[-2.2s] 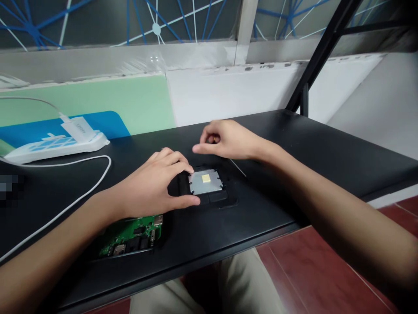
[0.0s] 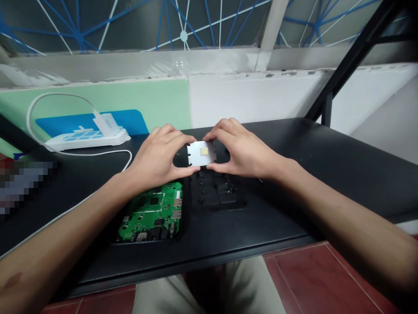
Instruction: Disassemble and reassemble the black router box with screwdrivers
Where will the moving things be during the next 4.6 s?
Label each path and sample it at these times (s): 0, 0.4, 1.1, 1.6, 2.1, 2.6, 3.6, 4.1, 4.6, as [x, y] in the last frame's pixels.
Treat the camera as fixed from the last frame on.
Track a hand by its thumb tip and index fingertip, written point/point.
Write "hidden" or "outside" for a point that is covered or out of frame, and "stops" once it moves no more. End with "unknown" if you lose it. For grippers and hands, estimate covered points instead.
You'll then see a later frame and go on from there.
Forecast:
silver metal plate with yellow pad: [202, 154] [199, 150] [199, 154] [199, 156] [196, 151] [200, 149] [199, 145] [197, 145] [196, 149]
left hand: [198, 165]/[194, 146] [195, 162]/[193, 141] [197, 167]/[194, 144] [202, 167]/[196, 149] [204, 167]/[194, 146] [211, 170]/[200, 143] [196, 159]/[193, 135] [191, 160]/[188, 137] [191, 163]/[190, 142]
right hand: [209, 165]/[205, 142] [209, 161]/[205, 139] [202, 167]/[199, 143] [198, 170]/[190, 142] [194, 178]/[191, 133] [194, 174]/[193, 143] [204, 161]/[203, 135] [204, 161]/[203, 134] [199, 166]/[196, 136]

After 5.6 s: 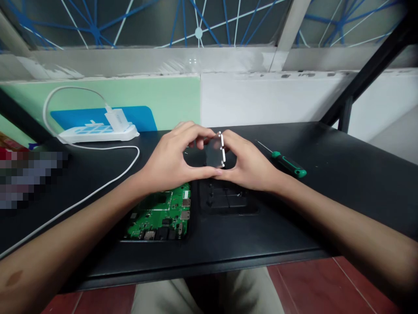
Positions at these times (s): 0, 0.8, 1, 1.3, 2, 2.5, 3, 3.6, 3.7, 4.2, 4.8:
silver metal plate with yellow pad: [216, 151] [208, 147] [207, 146] [207, 147] [207, 153] [223, 181] [225, 185] stops
black and yellow screwdriver: [246, 154] [246, 154] [246, 154] [246, 154] [246, 154] [246, 154] [246, 154] [246, 154] [246, 154] [251, 157] [247, 123]
left hand: [221, 171]/[216, 143] [204, 160]/[201, 136] [199, 160]/[197, 137] [199, 160]/[198, 137] [207, 166]/[205, 144] [225, 195]/[221, 174] [228, 201]/[223, 179] [231, 201]/[224, 178] [232, 201]/[224, 178] [229, 188]/[224, 172] [209, 144]/[210, 156]
right hand: [204, 176]/[206, 150] [214, 164]/[213, 138] [215, 162]/[214, 136] [215, 162]/[214, 136] [212, 167]/[210, 140] [225, 134]/[220, 137] [219, 141]/[218, 141] [220, 141]/[219, 141] [223, 139]/[223, 139] [235, 150]/[238, 143] [248, 113]/[260, 92]

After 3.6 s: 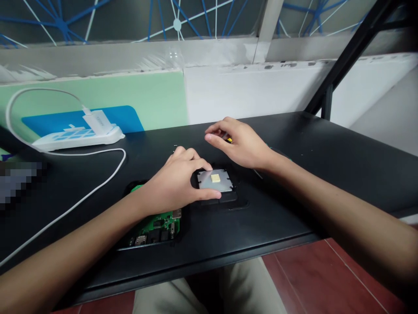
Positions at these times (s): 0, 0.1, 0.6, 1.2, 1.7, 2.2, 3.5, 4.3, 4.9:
black and yellow screwdriver: [240, 154] [240, 154] [239, 151] [231, 116] [221, 122] [228, 118] [237, 123] stops
left hand: [221, 196]/[213, 174] [221, 196]/[213, 174] [218, 184]/[213, 168] [194, 141]/[197, 153] [197, 140]/[198, 158] [201, 144]/[198, 163] [212, 172]/[213, 174] stops
right hand: [205, 137]/[206, 137] [209, 134]/[210, 135] [224, 145]/[227, 138] [230, 106]/[240, 83] [221, 116]/[234, 96] [229, 107]/[241, 88] [238, 103]/[242, 90] [239, 99]/[243, 89] [237, 101]/[241, 92]

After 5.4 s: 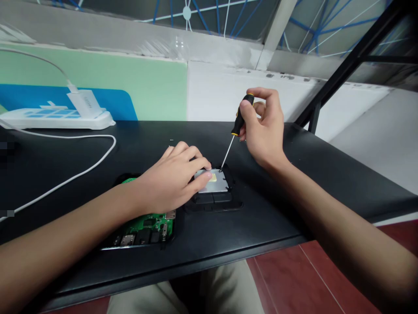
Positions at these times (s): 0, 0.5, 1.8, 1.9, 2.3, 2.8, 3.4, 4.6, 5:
left hand: [211, 173]/[209, 175] [211, 173]/[209, 174] [207, 179]/[222, 176] [206, 179]/[222, 176] [207, 180]/[223, 176] [207, 179]/[223, 176] [205, 179]/[223, 175] [205, 181]/[222, 174] [206, 181]/[221, 170]

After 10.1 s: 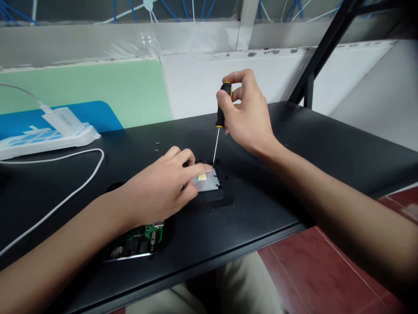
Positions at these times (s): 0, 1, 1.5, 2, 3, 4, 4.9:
black and yellow screwdriver: [221, 116] [218, 116] [217, 114] [217, 116] [212, 119] [212, 119] [214, 121]
left hand: [196, 181]/[212, 172] [195, 180]/[208, 172] [196, 178]/[204, 173] [202, 217]/[198, 166] [203, 217]/[192, 171] [204, 215]/[192, 178] [205, 216]/[192, 175]
right hand: [217, 92]/[223, 87] [213, 90]/[219, 78] [223, 86]/[216, 68] [198, 99]/[209, 73] [218, 81]/[207, 70] [215, 88]/[202, 64] [222, 77]/[204, 71]

